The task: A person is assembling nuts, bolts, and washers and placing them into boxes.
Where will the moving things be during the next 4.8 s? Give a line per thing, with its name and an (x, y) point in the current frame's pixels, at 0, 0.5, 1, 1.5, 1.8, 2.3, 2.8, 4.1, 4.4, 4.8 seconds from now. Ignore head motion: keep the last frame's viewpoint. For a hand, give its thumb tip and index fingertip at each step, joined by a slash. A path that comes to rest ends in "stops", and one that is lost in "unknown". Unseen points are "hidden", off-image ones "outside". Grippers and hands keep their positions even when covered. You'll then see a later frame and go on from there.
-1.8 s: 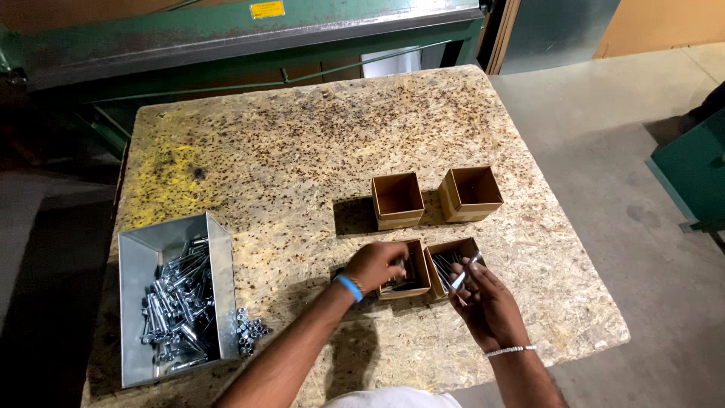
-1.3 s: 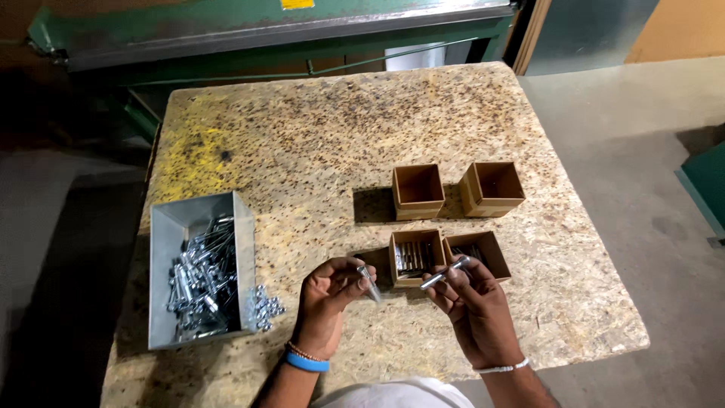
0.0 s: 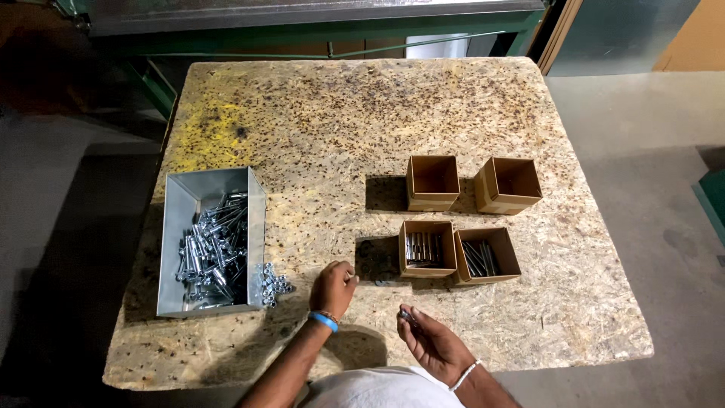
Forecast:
steel bolt: (408, 317) (409, 308) (389, 289) (387, 289) (388, 290) (392, 292) (392, 290) stops
shiny metal sleeve: (412, 322) hidden hidden hidden hidden (399, 292) (398, 290) (390, 287) stops
flat steel washer: hidden hidden (383, 284) (380, 281) (382, 283) (379, 289) (376, 287) (367, 288) stops
left hand: (355, 278)/(352, 277) (358, 269)/(359, 266) (372, 292)/(381, 277) (287, 292)/(292, 290) (287, 288)/(292, 286) (368, 295)/(374, 282) (372, 293)/(373, 286) (365, 294)/(364, 282) (363, 294)/(359, 296) (358, 291)/(359, 289)
right hand: (416, 313)/(404, 309) (417, 312)/(407, 301) (393, 287)/(389, 291) (390, 286)/(389, 289) (391, 287)/(393, 291) (389, 294)/(385, 292) (386, 293)/(385, 288) (380, 294)/(380, 289) (379, 298)/(382, 291) (379, 300)/(383, 292)

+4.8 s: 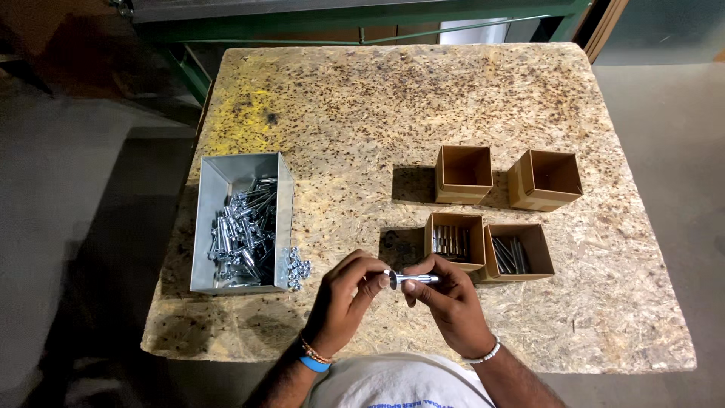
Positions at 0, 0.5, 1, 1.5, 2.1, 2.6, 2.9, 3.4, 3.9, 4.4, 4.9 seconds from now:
steel bolt: (413, 278) (414, 276) (413, 275) (410, 275) (402, 281) (378, 289) (370, 294) (258, 237) hidden hidden hidden
shiny metal sleeve: (419, 278) (420, 276) (418, 275) (416, 275) (408, 281) (384, 288) (377, 292) (262, 233) hidden hidden hidden
flat steel washer: (393, 279) (395, 276) (394, 275) (391, 275) (384, 281) (360, 294) (353, 298) hidden hidden hidden hidden
small hex nut: (386, 278) (389, 275) (388, 275) (387, 274) (378, 282) (352, 296) (349, 299) hidden hidden hidden hidden
left hand: (387, 276)/(387, 275) (391, 280)/(394, 270) (393, 284)/(393, 268) (383, 283)/(388, 268) (379, 278)/(374, 283) (349, 291)/(354, 281) (347, 305)/(350, 292) (263, 244)/(258, 238) (293, 249)/(297, 241) (337, 255)/(341, 249) (359, 255)/(360, 252)
right hand: (406, 287)/(410, 279) (408, 282)/(410, 276) (407, 282)/(407, 275) (405, 282)/(406, 274) (392, 289)/(394, 284) (371, 294)/(373, 293) (367, 297)/(367, 294) (429, 255)/(421, 239) (527, 249)/(525, 246) (507, 246)/(503, 246) (512, 245)/(507, 246)

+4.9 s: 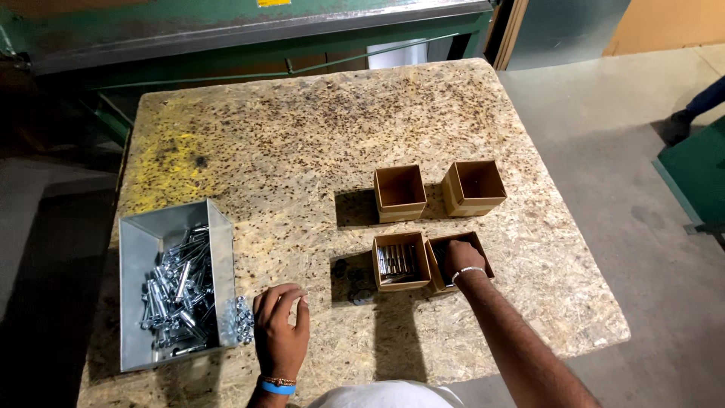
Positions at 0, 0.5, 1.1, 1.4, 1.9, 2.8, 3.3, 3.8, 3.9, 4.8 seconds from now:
steel bolt: hidden hidden (480, 259) (483, 272) (438, 281) (396, 315) (414, 320) (385, 321) (372, 320) (352, 317)
shiny metal sleeve: hidden hidden hidden hidden (377, 279) (403, 319) hidden hidden hidden (357, 320)
left hand: (302, 298)/(304, 295) (324, 291)/(324, 284) (392, 271)/(413, 273) (391, 269)/(403, 274) (391, 284)/(384, 264) (337, 289)/(331, 286) (358, 301)/(351, 298) (358, 313)/(360, 304) (355, 320)/(358, 307) (256, 336)/(252, 346)
right hand: (456, 254)/(453, 254) (461, 260)/(452, 254) (487, 259)/(480, 255) (492, 268)/(475, 259) (438, 283)/(439, 283) (402, 319)/(402, 319) (417, 322)/(424, 327) (387, 319)/(397, 326) (375, 318)/(384, 322) (352, 311)/(355, 319)

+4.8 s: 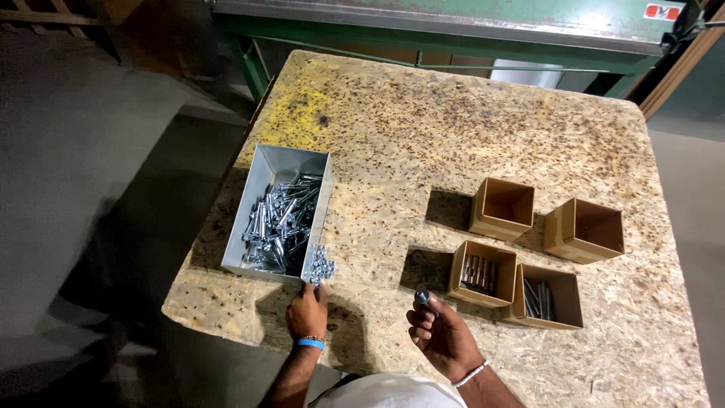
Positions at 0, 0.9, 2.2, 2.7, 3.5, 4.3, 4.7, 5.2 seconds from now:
steel bolt: (426, 304) (444, 315) (450, 312) (451, 306) (447, 308) (414, 306) (292, 219) hidden
shiny metal sleeve: (431, 308) (452, 316) (457, 315) (457, 309) (453, 309) (422, 307) (297, 215) hidden
flat steel washer: (421, 298) (425, 311) (432, 307) (432, 303) (428, 305) (398, 304) hidden hidden
small hex nut: hidden (421, 311) (430, 307) (430, 302) (427, 304) (393, 304) hidden hidden
left hand: (322, 286)/(315, 293) (421, 319)/(423, 308) (433, 321)/(430, 282) (415, 306)/(436, 301) (429, 301)/(422, 305) (409, 316)/(404, 290) (296, 232)/(288, 219) (306, 254)/(317, 247)
right hand: (428, 299)/(429, 307) (435, 314)/(435, 317) (441, 312)/(443, 312) (439, 308)/(443, 309) (433, 310)/(437, 309) (412, 303)/(411, 306) (444, 284)/(439, 271) (556, 287)/(561, 290)

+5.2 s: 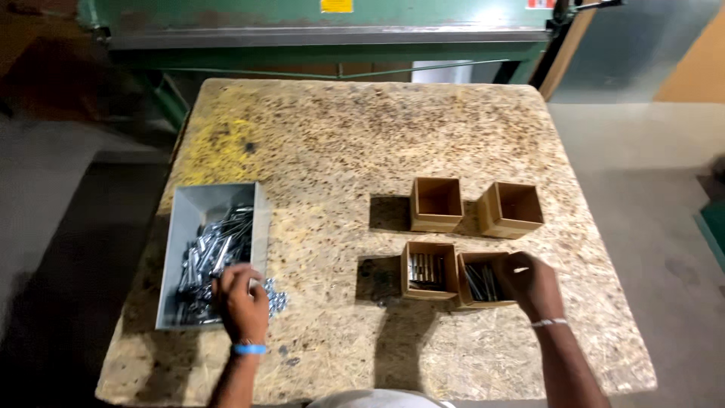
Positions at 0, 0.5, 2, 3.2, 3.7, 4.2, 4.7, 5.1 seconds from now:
steel bolt: hidden hidden (478, 275) (393, 320) (408, 327) (431, 319) (416, 308) (403, 310)
shiny metal sleeve: hidden hidden (425, 253) (367, 325) (414, 332) (438, 324) (421, 313) (410, 315)
left hand: (251, 292)/(262, 282) (298, 295)/(307, 296) (431, 257)/(437, 247) (382, 332)/(386, 315) (377, 293)/(377, 284) (372, 301)/(372, 293) (395, 296)/(398, 291) (383, 322)/(386, 309)
right hand: (496, 266)/(501, 268) (487, 276)/(485, 276) (489, 283)/(481, 270) (414, 314)/(395, 305) (412, 322)/(411, 329) (436, 312)/(436, 321) (419, 306)/(427, 315) (403, 305)/(406, 311)

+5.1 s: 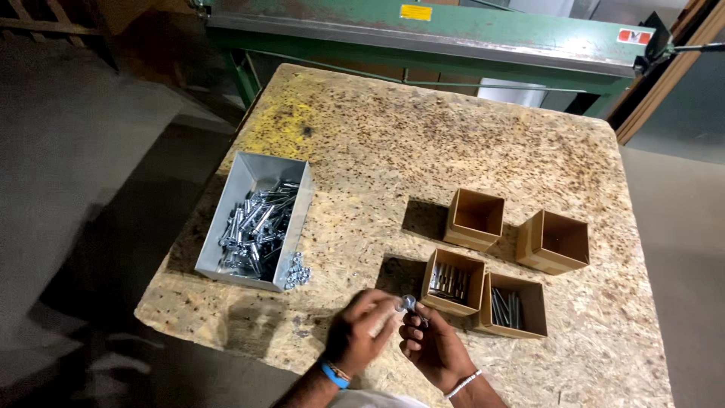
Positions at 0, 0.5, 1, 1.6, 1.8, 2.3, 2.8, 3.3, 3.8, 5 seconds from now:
steel bolt: (416, 312) (412, 320) (402, 315) (408, 308) (406, 306) (407, 302) (408, 301) (402, 304) (329, 262) hidden
shiny metal sleeve: (421, 318) (417, 327) (405, 321) (415, 311) (413, 307) (414, 304) (415, 303) (408, 307) (334, 261) hidden
flat steel washer: (408, 303) (406, 312) (397, 307) (392, 303) (389, 301) (394, 299) (394, 298) (387, 300) hidden hidden
small hex nut: hidden hidden (359, 292) (383, 298) (381, 297) (386, 295) (387, 293) (380, 296) hidden hidden
left hand: (393, 315)/(399, 303) (300, 290)/(311, 284) (361, 298)/(367, 289) (385, 298)/(392, 290) (383, 294)/(389, 291) (380, 301)/(396, 288) (382, 299)/(387, 290) (373, 300)/(380, 297) (323, 272)/(322, 259) (293, 264)/(304, 264)
right hand: (417, 307)/(419, 314) (415, 319)/(416, 332) (406, 315)/(413, 323) (401, 304)/(405, 312) (399, 304)/(404, 309) (401, 300)/(406, 306) (400, 301)/(405, 302) (398, 301)/(404, 307) (389, 297)/(392, 282) (508, 304)/(503, 303)

